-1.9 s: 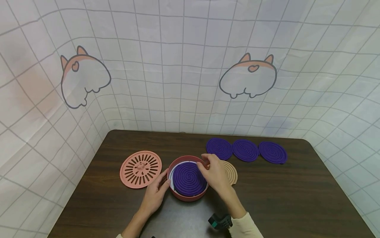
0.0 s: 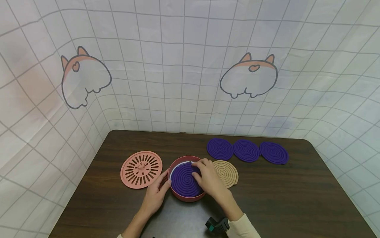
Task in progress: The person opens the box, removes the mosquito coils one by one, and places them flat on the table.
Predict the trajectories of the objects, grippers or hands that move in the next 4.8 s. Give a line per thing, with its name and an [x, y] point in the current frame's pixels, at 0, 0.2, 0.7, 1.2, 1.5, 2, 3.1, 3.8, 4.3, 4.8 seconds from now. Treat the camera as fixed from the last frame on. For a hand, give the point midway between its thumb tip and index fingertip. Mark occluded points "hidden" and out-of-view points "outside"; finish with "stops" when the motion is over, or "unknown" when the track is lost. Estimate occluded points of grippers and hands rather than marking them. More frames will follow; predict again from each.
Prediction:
purple mosquito coil: [188, 179] [187, 179] [187, 180] [187, 179] [187, 180] [188, 179] [196, 171] [217, 166] [230, 164] [239, 164]
right hand: [192, 167] [192, 167] [192, 168] [192, 171] [192, 171] [193, 171] [204, 164] [224, 160] [237, 159] [246, 160]

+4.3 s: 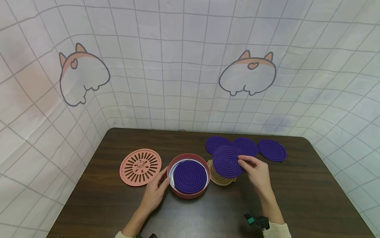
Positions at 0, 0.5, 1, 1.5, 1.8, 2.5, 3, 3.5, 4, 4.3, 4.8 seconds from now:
purple mosquito coil: [229, 161] [237, 161] [246, 164] [251, 167] [252, 170] [252, 174] stops
right hand: [236, 157] [244, 158] [252, 160] [257, 163] [258, 165] [257, 169] [259, 169] [261, 168] [260, 163] [256, 159] [250, 152]

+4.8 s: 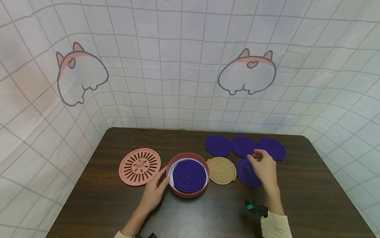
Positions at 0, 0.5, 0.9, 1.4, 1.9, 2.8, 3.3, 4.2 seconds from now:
right hand: [249, 151] [241, 148] [227, 148] [212, 150] [200, 155] [191, 164] [189, 164] [190, 161]

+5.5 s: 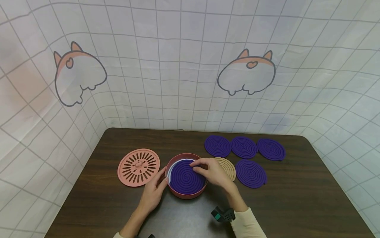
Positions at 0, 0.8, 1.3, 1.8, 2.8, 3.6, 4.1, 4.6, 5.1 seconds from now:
purple mosquito coil: [188, 177] [188, 176] [188, 173] [190, 168] [211, 162] [231, 159] [242, 154] [255, 155] [267, 156]
right hand: [192, 166] [192, 167] [193, 163] [198, 160] [219, 156] [239, 155] [250, 153] [263, 153] [273, 155]

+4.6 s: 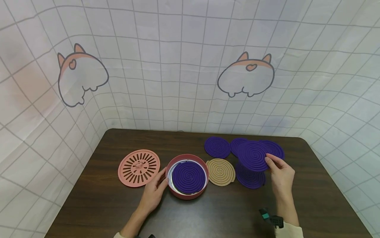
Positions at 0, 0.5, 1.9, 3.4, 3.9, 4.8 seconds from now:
purple mosquito coil: [254, 156] [266, 157] [282, 170] [280, 174] stops
right hand: [262, 154] [272, 156] [288, 169] [290, 175] [291, 174] [283, 164]

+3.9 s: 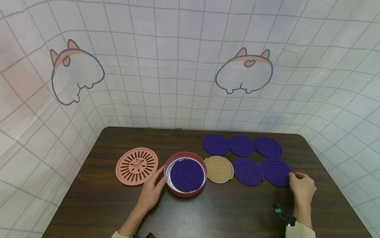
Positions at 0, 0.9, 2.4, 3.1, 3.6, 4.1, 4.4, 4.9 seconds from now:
right hand: [289, 171] [281, 161] [243, 143] [226, 143] [215, 143] [205, 144] [199, 146] [190, 155]

